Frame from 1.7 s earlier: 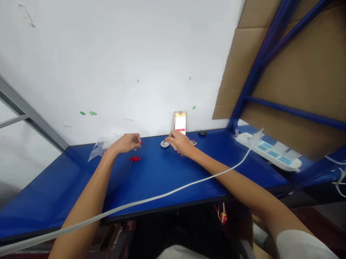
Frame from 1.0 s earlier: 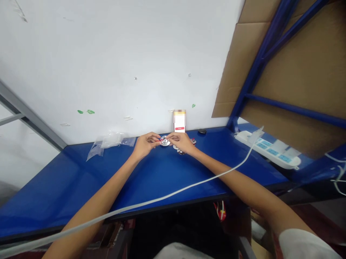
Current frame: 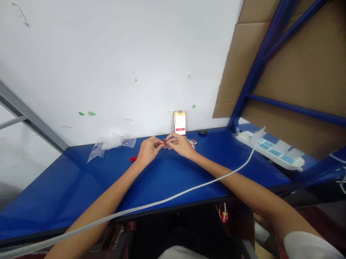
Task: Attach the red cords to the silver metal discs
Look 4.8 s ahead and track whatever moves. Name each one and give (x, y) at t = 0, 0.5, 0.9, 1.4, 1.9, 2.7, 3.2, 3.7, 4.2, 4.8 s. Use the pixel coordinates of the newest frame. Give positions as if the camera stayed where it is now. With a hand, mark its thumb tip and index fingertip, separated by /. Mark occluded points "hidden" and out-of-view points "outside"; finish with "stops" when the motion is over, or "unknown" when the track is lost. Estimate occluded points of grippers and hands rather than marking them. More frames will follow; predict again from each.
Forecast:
silver metal disc: (165, 145) (165, 145) (165, 145) (164, 143) (162, 142) (162, 143) (165, 144) (169, 150) (168, 147) (175, 146)
red cord: (164, 143) (163, 143) (162, 144) (166, 143) (165, 142) (164, 144) (167, 143) (168, 145) (165, 143) (175, 142)
left hand: (163, 144)/(165, 144) (161, 145)/(162, 145) (162, 147)/(162, 147) (165, 144)/(163, 145) (166, 144)/(165, 145) (164, 146)/(164, 144) (164, 141)/(164, 141) (169, 149)/(168, 149) (167, 144)/(166, 145) (164, 142)/(164, 142)
right hand: (166, 143)/(166, 141) (167, 144)/(165, 142) (166, 146)/(163, 142) (166, 141)/(163, 142) (166, 143)/(163, 141) (166, 144)/(163, 144) (169, 142)/(167, 144) (168, 144)/(168, 146) (166, 148)/(165, 144) (175, 143)/(175, 144)

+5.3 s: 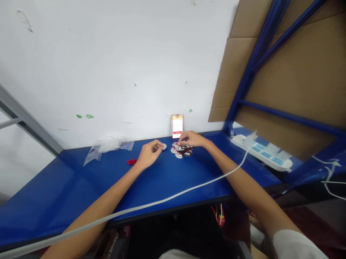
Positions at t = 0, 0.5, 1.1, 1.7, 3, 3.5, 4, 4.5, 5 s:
left hand: (163, 148)/(163, 147) (163, 152)/(165, 153) (161, 152)/(163, 155) (162, 153)/(163, 156) unknown
right hand: (179, 144)/(179, 144) (180, 115)/(184, 113) (181, 119)/(185, 113) (180, 120)/(184, 114) (183, 135)/(180, 130) (184, 130)/(182, 126) (179, 116)/(184, 114) (179, 115)/(184, 114) (182, 118)/(184, 115)

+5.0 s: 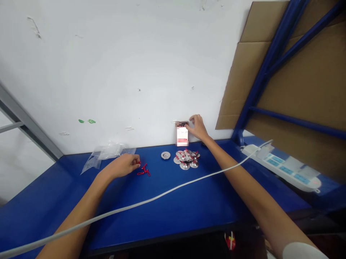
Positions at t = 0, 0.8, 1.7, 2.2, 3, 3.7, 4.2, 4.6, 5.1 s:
silver metal disc: (165, 155) (165, 155) (165, 155) (165, 155) (167, 155) (165, 160) (165, 161) stops
red cord: (139, 163) (140, 159) (146, 157) (154, 157) (159, 160) (160, 159) (161, 162) stops
left hand: (141, 166)/(138, 167) (140, 162)/(140, 164) (147, 157)/(149, 157) (156, 158)/(155, 159) (159, 160)/(160, 159) (162, 161)/(166, 158) (161, 163)/(164, 162) stops
right hand: (187, 125)/(190, 121) (189, 125)/(191, 121) (168, 161)/(165, 158) (171, 155)/(167, 155) (171, 158)/(167, 154) (166, 160)/(168, 156) (164, 164)/(166, 158) (166, 164)/(164, 158) (165, 165)/(163, 159)

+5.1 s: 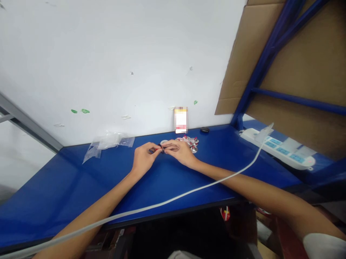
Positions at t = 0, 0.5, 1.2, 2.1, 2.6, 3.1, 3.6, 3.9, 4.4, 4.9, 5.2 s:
silver metal disc: (163, 150) (162, 148) (163, 150) (161, 152) (162, 150) (163, 149) (162, 151) (176, 141) (185, 140) hidden hidden
red cord: (161, 148) (162, 148) (163, 150) (161, 151) (163, 149) (165, 149) (165, 150) (176, 136) (186, 137) hidden hidden
left hand: (161, 149)/(161, 150) (163, 151)/(164, 150) (165, 150)/(159, 148) (164, 152)/(160, 149) (164, 150)/(159, 147) (165, 150)/(163, 148) (163, 152)/(158, 157) (159, 148)/(158, 153) (149, 146)/(150, 145) (139, 148)/(142, 148) (139, 156)/(140, 156)
right hand: (164, 152)/(162, 146) (164, 150)/(162, 147) (165, 150)/(162, 150) (163, 153)/(161, 151) (165, 149)/(162, 149) (170, 149)/(166, 150) (169, 150)/(167, 150) (178, 137)/(178, 138) (189, 138)/(188, 137) (172, 142)/(171, 141) (167, 147)/(166, 147)

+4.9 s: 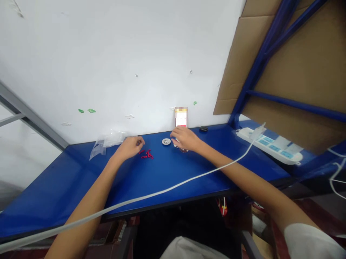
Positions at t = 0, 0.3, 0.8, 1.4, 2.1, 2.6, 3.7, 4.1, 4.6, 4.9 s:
silver metal disc: (166, 142) (166, 142) (165, 141) (161, 142) (161, 144) (161, 145) stops
red cord: hidden (143, 152) (145, 143) (155, 143) (158, 143) (158, 145) stops
left hand: (142, 145)/(145, 146) (142, 153)/(143, 153) (147, 145)/(146, 145) (157, 142)/(158, 142) (158, 145)/(159, 144) (157, 146)/(159, 147) stops
right hand: (173, 140)/(172, 138) (168, 144)/(167, 145) (168, 140)/(168, 142) (166, 143)/(163, 143) (163, 147)/(157, 143) (163, 147)/(158, 144) (163, 148)/(159, 146) stops

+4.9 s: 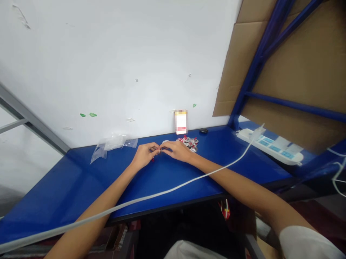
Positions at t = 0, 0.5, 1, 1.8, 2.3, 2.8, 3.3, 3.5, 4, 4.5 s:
silver metal disc: (161, 150) (161, 150) (160, 149) (159, 148) (160, 148) (174, 135) (185, 139) (185, 139) hidden hidden
red cord: (159, 149) (160, 149) (161, 147) (162, 147) (163, 146) (177, 134) (187, 137) (187, 137) hidden hidden
left hand: (160, 150)/(161, 150) (160, 150)/(160, 151) (160, 149)/(161, 147) (161, 148)/(159, 146) (163, 148)/(161, 151) (155, 142)/(156, 145) (155, 144)/(156, 146) (153, 143)/(154, 145) (147, 156)/(153, 155) (146, 154)/(148, 155)
right hand: (163, 151)/(159, 149) (163, 151)/(159, 149) (164, 149)/(160, 147) (164, 148)/(161, 148) (166, 147)/(164, 148) (178, 133)/(177, 135) (190, 136)/(189, 137) (188, 136)/(188, 137) (170, 146)/(166, 145) (168, 146)/(166, 147)

